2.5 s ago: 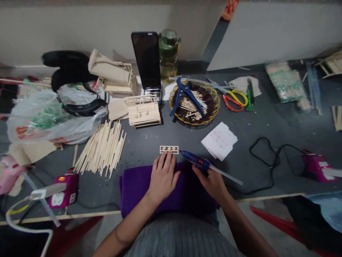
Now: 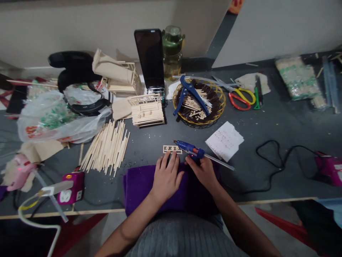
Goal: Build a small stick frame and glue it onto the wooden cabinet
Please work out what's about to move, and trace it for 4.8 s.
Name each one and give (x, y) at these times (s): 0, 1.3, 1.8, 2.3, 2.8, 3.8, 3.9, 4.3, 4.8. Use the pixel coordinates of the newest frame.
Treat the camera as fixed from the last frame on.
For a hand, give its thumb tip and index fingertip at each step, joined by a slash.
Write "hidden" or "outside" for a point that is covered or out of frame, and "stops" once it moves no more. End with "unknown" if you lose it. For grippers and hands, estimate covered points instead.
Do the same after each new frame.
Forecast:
blue hot glue gun: (191, 150) (190, 150) (190, 150) (190, 150) (201, 156) (201, 161) stops
right hand: (186, 157)/(187, 158) (186, 157)/(186, 159) (186, 157)/(186, 158) (186, 157)/(186, 159) (197, 163)/(195, 160) (198, 167)/(196, 165) stops

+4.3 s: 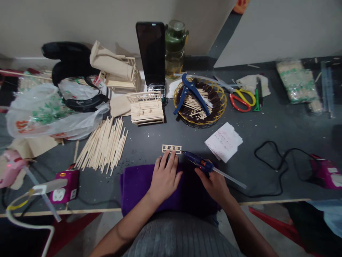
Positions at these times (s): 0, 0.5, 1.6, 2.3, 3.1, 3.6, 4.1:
blue hot glue gun: (200, 162) (200, 162) (200, 163) (183, 158) (178, 153) stops
right hand: (197, 168)/(195, 166) (197, 169)/(196, 167) (198, 169)/(197, 167) (182, 164)/(181, 162) (177, 159)/(179, 156) stops

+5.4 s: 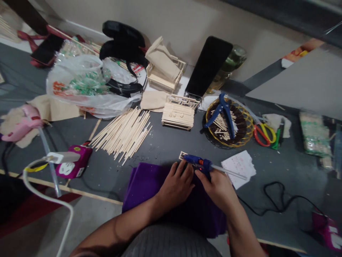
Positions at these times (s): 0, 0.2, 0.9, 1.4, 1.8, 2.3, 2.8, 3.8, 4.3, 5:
blue hot glue gun: (198, 162) (198, 162) (205, 163) (215, 165) (211, 163) stops
right hand: (198, 169)/(197, 167) (198, 169)/(196, 166) (202, 170)/(201, 168) (212, 171)/(211, 175) (211, 169)/(208, 171) (209, 168)/(206, 168) stops

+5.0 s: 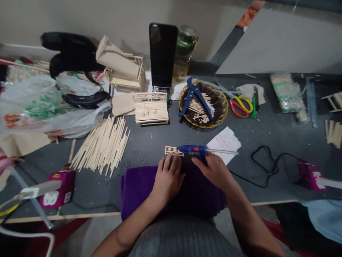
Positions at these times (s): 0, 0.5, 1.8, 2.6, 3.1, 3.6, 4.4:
right hand: (194, 157)/(194, 155) (195, 158)/(196, 157) (198, 157)/(204, 166) stops

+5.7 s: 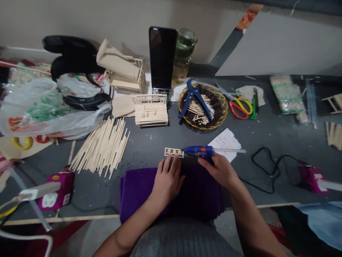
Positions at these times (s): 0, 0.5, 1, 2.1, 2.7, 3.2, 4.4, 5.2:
blue hot glue gun: (200, 151) (201, 152) (200, 151) (188, 148) stops
right hand: (199, 158)/(203, 165) (199, 158)/(201, 164) (198, 157)/(199, 162) (188, 154)/(189, 157) (188, 155)/(190, 157) (188, 154)/(188, 156) (189, 154)/(190, 158) (189, 155)/(191, 160)

